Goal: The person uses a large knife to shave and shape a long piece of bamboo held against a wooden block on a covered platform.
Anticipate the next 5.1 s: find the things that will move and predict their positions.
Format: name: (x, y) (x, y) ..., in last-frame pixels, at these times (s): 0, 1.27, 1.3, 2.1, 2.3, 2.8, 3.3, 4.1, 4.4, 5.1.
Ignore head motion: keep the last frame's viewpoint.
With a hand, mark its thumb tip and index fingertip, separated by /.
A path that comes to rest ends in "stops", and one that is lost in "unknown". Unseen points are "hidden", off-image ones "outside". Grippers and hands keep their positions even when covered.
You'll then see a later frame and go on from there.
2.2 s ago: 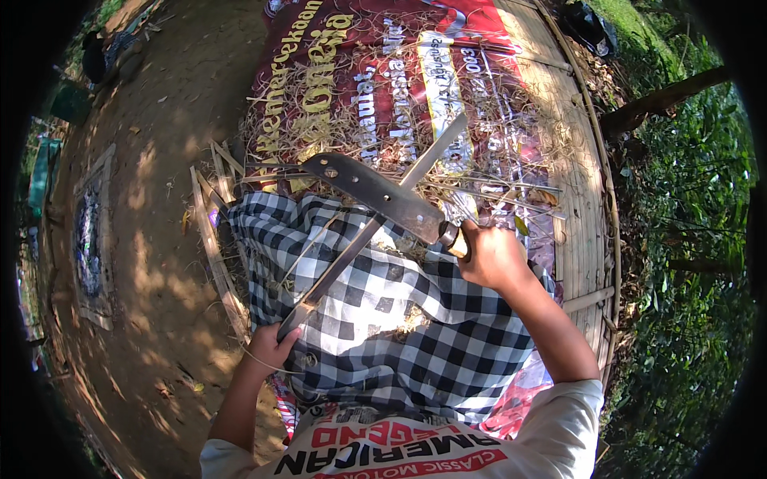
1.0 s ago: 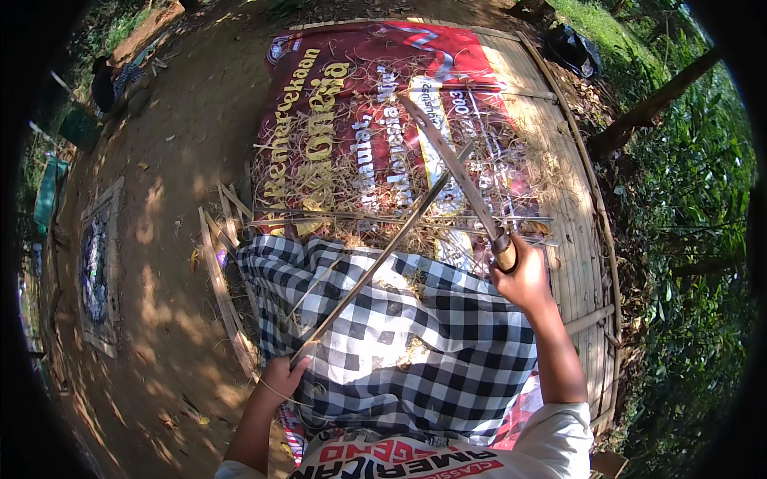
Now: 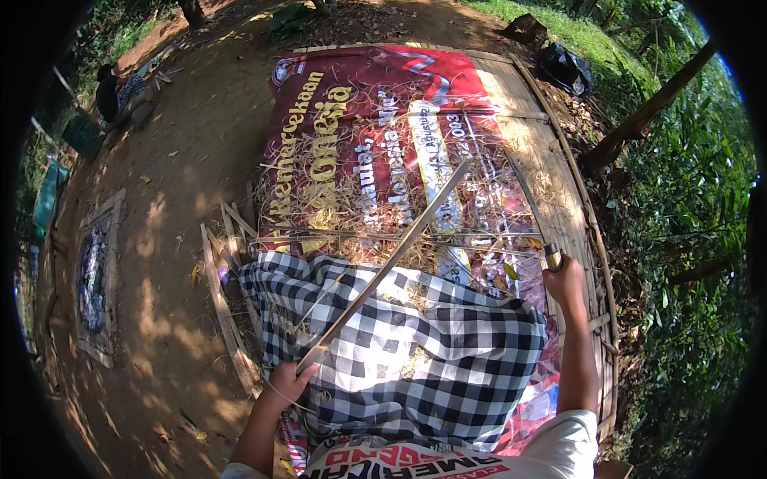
large knife with holes in the blade and a wooden handle: (536, 216) (460, 272) (459, 273) (459, 277) (403, 289) (372, 320) (428, 268) (405, 286) (452, 249) (435, 274)
long bamboo strip: (383, 271) (214, 225) (221, 237) (292, 270) (342, 314) (351, 309) (353, 316) (360, 302) stops
left hand: (316, 368)/(310, 371) (177, 306)/(168, 304) (178, 308)/(169, 305) (266, 322)/(246, 327) (313, 361)/(291, 361) (325, 365)/(305, 353) (323, 364)/(307, 355) (319, 361)/(310, 358) stops
right hand: (551, 268)/(554, 263) (454, 352)/(456, 340) (454, 354)/(456, 342) (455, 366)/(460, 357) (441, 364)/(446, 347) (425, 346)/(431, 329) (480, 294)/(482, 281) (460, 311)/(464, 302) (504, 283)/(505, 270) (482, 328)/(494, 308)

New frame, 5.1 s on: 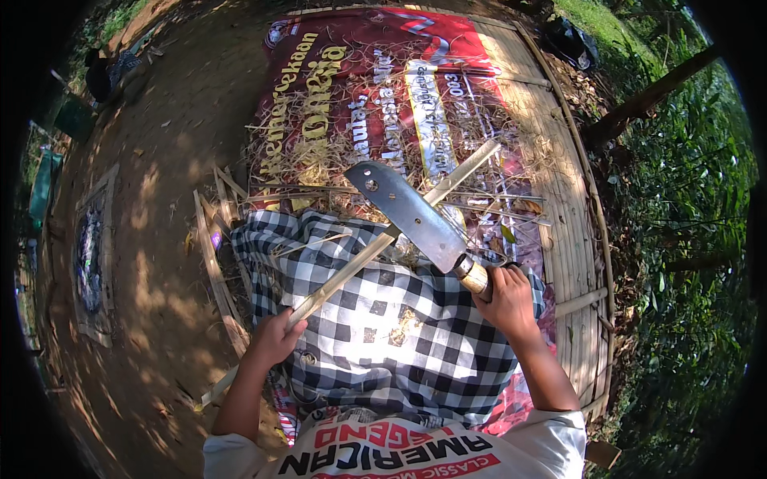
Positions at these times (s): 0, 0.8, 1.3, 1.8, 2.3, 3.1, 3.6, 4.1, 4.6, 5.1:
large knife with holes in the blade and a wooden handle: (429, 232) (431, 229) (410, 236) (425, 223) (437, 217) (533, 177) (488, 207) (507, 217) (483, 224) (419, 266)
right hand: (477, 292)/(490, 272) (504, 256)/(507, 241) (488, 267)/(492, 251) (495, 264)/(500, 256) (504, 261)/(510, 254) (521, 256)/(525, 254) (481, 300)/(488, 290) (504, 313)/(502, 302) (474, 323)/(474, 310) (442, 358)/(437, 341)

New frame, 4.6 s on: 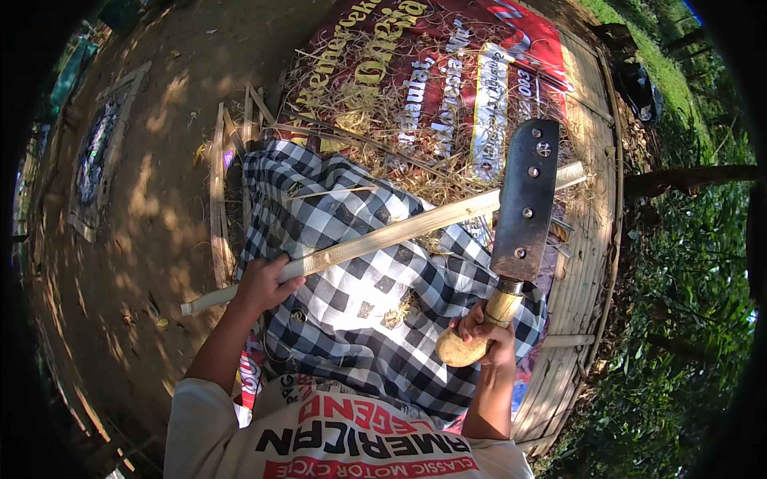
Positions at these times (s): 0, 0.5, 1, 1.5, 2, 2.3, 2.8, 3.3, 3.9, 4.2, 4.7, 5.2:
large knife with holes in the blade and a wooden handle: (523, 235) (441, 253) (435, 263) (422, 269) (475, 237) (485, 229) (452, 233) (431, 238) (410, 244) (408, 245) (445, 221) (421, 241)
long bamboo strip: (381, 238) (378, 239) (384, 241) (372, 212) (361, 218) (363, 228) (359, 232) (362, 229) (351, 237) (347, 237) (352, 229) (351, 235)
right hand: (478, 332)/(482, 318) (433, 355)/(433, 336) (440, 367)/(435, 342) (432, 374)/(429, 353) (457, 319)/(460, 312) (450, 313)/(460, 309) (426, 316)/(430, 314) (419, 319)/(426, 317) (416, 322)/(422, 319) (411, 324)/(417, 320) (418, 307)/(423, 307) (420, 325)/(424, 321)

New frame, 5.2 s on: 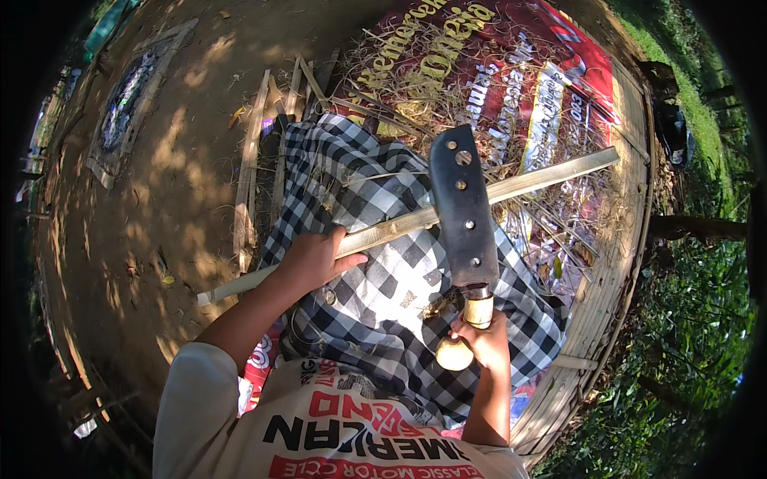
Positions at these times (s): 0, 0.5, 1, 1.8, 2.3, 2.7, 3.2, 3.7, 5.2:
large knife with holes in the blade and a wooden handle: (469, 242) (439, 255) (452, 253) (565, 223) (572, 226) (569, 234) (560, 244) (555, 246) (551, 235)
long bamboo strip: (403, 224) (400, 230) (396, 224) (419, 236) stops
right hand: (454, 324)/(459, 320) (439, 333)/(443, 329) (437, 336)/(441, 334) (524, 288)/(528, 290) (531, 295)/(534, 290) (526, 300)/(531, 298) (517, 310)/(522, 308) (527, 318)/(530, 314) (524, 311)/(527, 306)

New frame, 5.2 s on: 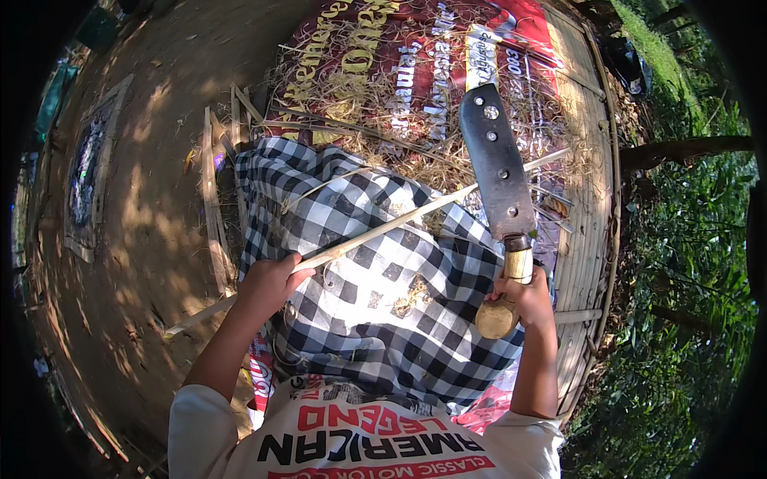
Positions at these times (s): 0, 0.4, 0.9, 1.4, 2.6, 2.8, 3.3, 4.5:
large knife with holes in the blade and a wooden handle: (506, 199) (493, 203) (495, 206) (475, 218) (424, 244) (416, 249) (379, 271) (391, 270)
long bamboo strip: (372, 234) (373, 231) (373, 230) (365, 235) (357, 241) (365, 237) (366, 236) (360, 241)
left hand: (311, 273)/(296, 262) (309, 273)/(295, 262) (308, 275)/(294, 263) (312, 274)/(297, 268) (316, 272)/(302, 267) (315, 273)/(301, 269) (314, 273)/(299, 266) (267, 306)/(251, 315)
right hand: (497, 283)/(499, 277) (485, 287)/(489, 282) (475, 289)/(478, 286) (456, 301)/(458, 298) (419, 332)/(419, 329) (415, 338)/(416, 334) (402, 353)/(401, 351) (413, 351)/(415, 345)

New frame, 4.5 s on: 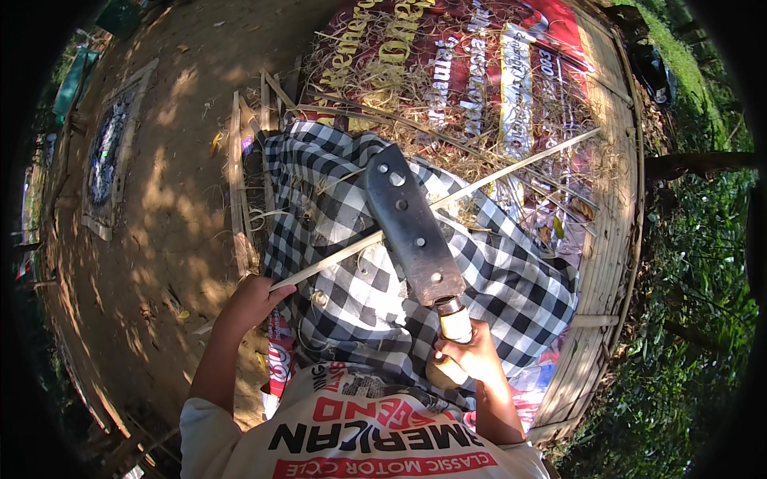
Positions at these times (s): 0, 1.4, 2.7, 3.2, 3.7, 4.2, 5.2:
large knife with holes in the blade and a wooden handle: (424, 260) (584, 199) (518, 198) (435, 240) (409, 262) (542, 207) (561, 205)
long bamboo strip: (394, 229) (440, 210) stops
left hand: (295, 288)/(277, 298) (298, 279)/(292, 280) stops
right hand: (441, 343)/(443, 337) (537, 272)/(540, 273) (486, 289)/(489, 289) (451, 322)/(455, 317) (444, 337)/(447, 330) (510, 291)/(517, 290) (536, 281)/(542, 282)

